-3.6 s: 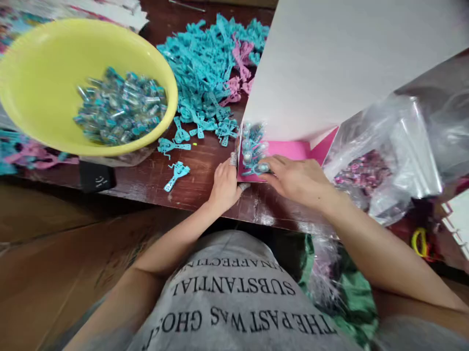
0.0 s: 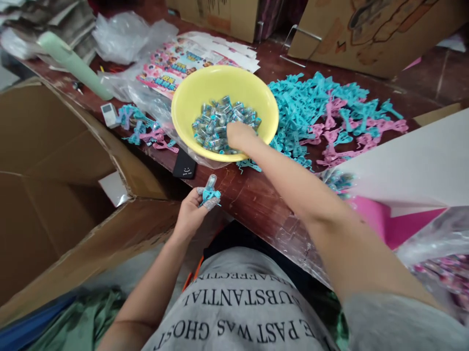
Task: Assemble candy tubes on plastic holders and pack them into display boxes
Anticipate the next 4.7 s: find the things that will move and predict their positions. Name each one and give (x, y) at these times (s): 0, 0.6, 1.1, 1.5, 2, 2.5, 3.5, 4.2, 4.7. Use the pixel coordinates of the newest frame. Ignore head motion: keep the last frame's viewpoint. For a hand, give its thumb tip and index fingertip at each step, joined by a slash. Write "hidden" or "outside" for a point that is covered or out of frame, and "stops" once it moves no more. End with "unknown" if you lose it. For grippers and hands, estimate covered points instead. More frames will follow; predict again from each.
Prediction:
teal plastic holder: (211, 196) (247, 200) (310, 215) (397, 231) (442, 211) (372, 189) (429, 190) (360, 188) hidden
clear candy tube with teal cap: (211, 183) (256, 187) (325, 208) (424, 228) outside outside outside (369, 186) hidden
clear candy tube with teal cap: hidden (263, 202) (332, 226) (435, 255) outside outside outside hidden hidden
left hand: (220, 199)/(212, 195) (258, 204)/(253, 201) (312, 224)/(313, 218) (419, 249)/(382, 242) (404, 196)/(388, 189) (358, 187)/(356, 183) (376, 185)/(376, 185) (350, 185)/(357, 186) (263, 177)/(264, 168)
right hand: (224, 136)/(222, 132) (264, 203)/(262, 199) (349, 229)/(334, 238) (437, 269)/(455, 245) (442, 221)/(432, 205) (381, 184)/(369, 188) (445, 203)/(428, 190) (374, 188)/(366, 185) unknown

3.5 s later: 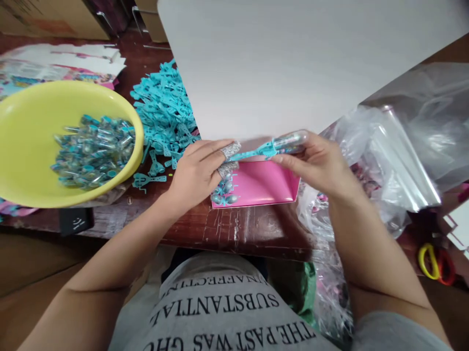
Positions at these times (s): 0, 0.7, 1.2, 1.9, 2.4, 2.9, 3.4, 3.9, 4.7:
teal plastic holder: (262, 150) (242, 162) hidden hidden hidden hidden hidden hidden hidden
teal plastic holder: (148, 179) (148, 179) (143, 178) (148, 206) (126, 219) (111, 230) (102, 226) (108, 231) (158, 224)
clear candy tube with teal cap: (290, 139) (247, 158) hidden hidden hidden hidden hidden hidden hidden
clear candy tube with teal cap: hidden hidden hidden hidden (113, 211) (114, 226) (110, 214) (100, 216) (168, 206)
left hand: (226, 164)/(233, 162) (220, 169)/(231, 165) (166, 190)/(168, 178) (141, 219)/(141, 198) (121, 230)/(125, 213) (114, 232)/(128, 222) (106, 232)/(112, 220) (106, 231)/(120, 223) (172, 228)/(173, 222)
right hand: (272, 159)/(268, 148) (248, 159)/(248, 157) unknown

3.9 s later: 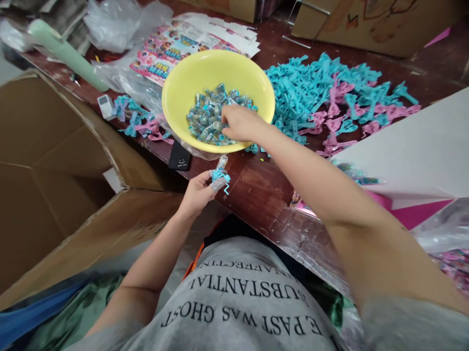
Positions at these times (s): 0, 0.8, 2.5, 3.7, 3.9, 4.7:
teal plastic holder: (221, 178) (303, 198) (357, 184) hidden hidden hidden
teal plastic holder: hidden hidden hidden (279, 155) (262, 169) (240, 175)
clear candy tube with teal cap: (222, 164) (301, 185) (364, 183) hidden hidden hidden
left hand: (228, 178)/(225, 176) (296, 206)/(290, 201) (265, 158)/(268, 146) (281, 168)/(278, 163) (262, 187)/(263, 177) (230, 182)/(242, 169)
right hand: (225, 135)/(221, 126) (307, 210)/(300, 203) (364, 188)/(360, 187) (436, 207)/(451, 188) (310, 169)/(298, 163) (225, 134)/(220, 130)

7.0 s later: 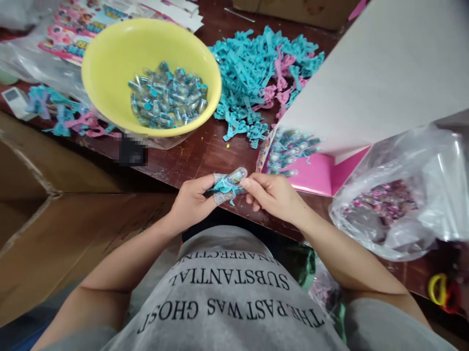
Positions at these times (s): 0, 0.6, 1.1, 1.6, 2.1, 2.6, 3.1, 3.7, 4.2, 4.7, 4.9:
teal plastic holder: (226, 187) (313, 185) (308, 161) (304, 161) (302, 158) (301, 156) hidden hidden hidden hidden hidden
teal plastic holder: hidden hidden (235, 127) (234, 136) (231, 160) (230, 166) (206, 179) (200, 166) (208, 177) (226, 200) (236, 216)
clear candy tube with teal cap: (237, 176) (338, 189) (320, 160) (314, 159) (308, 155) hidden hidden hidden hidden hidden hidden
clear candy tube with teal cap: hidden hidden hidden hidden hidden hidden hidden hidden (205, 162) (232, 198) (247, 213)
left hand: (233, 193)/(235, 182) (312, 196)/(314, 166) (233, 136)/(232, 128) (216, 148)/(217, 144) (235, 166)/(233, 152) (238, 170)/(231, 156) (209, 176)/(211, 173) (199, 160)/(203, 160) (204, 171)/(210, 171) (221, 203)/(229, 198) (233, 222)/(240, 215)
right hand: (239, 182)/(247, 198) (333, 195)/(325, 171) (312, 166)/(310, 162) (313, 164)/(307, 162) (308, 163)/(308, 162) (305, 160)/(306, 157) (189, 97)/(184, 101) (183, 103)/(180, 105) (208, 164)/(204, 160) (227, 197)/(239, 196) (245, 221)/(252, 223)

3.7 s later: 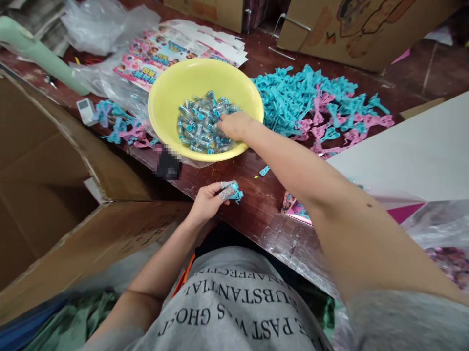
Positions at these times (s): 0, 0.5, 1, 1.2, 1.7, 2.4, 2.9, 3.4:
teal plastic holder: (235, 192) (243, 206) (261, 236) (268, 254) (267, 287) (280, 270) (301, 254) (332, 266)
clear candy tube with teal cap: hidden (249, 196) (268, 235) (281, 255) (278, 288) (294, 261) (319, 253) (353, 272)
clear candy tube with teal cap: hidden hidden hidden hidden hidden (301, 282) (320, 268) (354, 280)
left hand: (237, 188)/(237, 185) (241, 201)/(244, 199) (255, 237)/(262, 232) (266, 262)/(273, 255) (264, 289)/(271, 282) (288, 286)/(281, 268) (307, 263)/(313, 250) (325, 268)/(323, 259)
right hand: (225, 127)/(221, 127) (253, 200)/(247, 193) (268, 237)/(274, 233) (279, 264)/(282, 264) (288, 302)/(291, 299) (297, 290)/(292, 274) (327, 273)/(319, 269) (359, 295)/(346, 257)

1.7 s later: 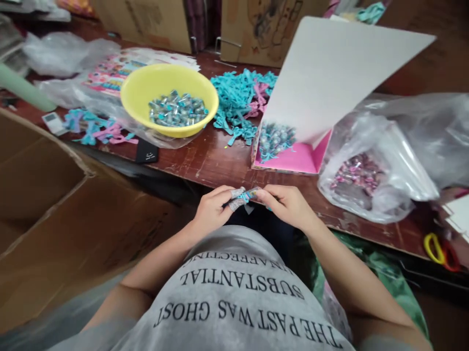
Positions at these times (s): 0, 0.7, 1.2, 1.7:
teal plastic holder: (243, 197) (252, 189) (266, 178) (287, 176)
clear candy tube with teal cap: (251, 194) (260, 179) (278, 174) (300, 175)
clear candy tube with teal cap: hidden (268, 190) (280, 182) (302, 179)
left hand: (241, 200)/(246, 195) (260, 198)/(255, 193) (271, 182)/(274, 175) (285, 183)/(283, 178)
right hand: (256, 192)/(263, 202) (266, 194)/(262, 190) (284, 179)/(281, 186) (302, 179)/(293, 166)

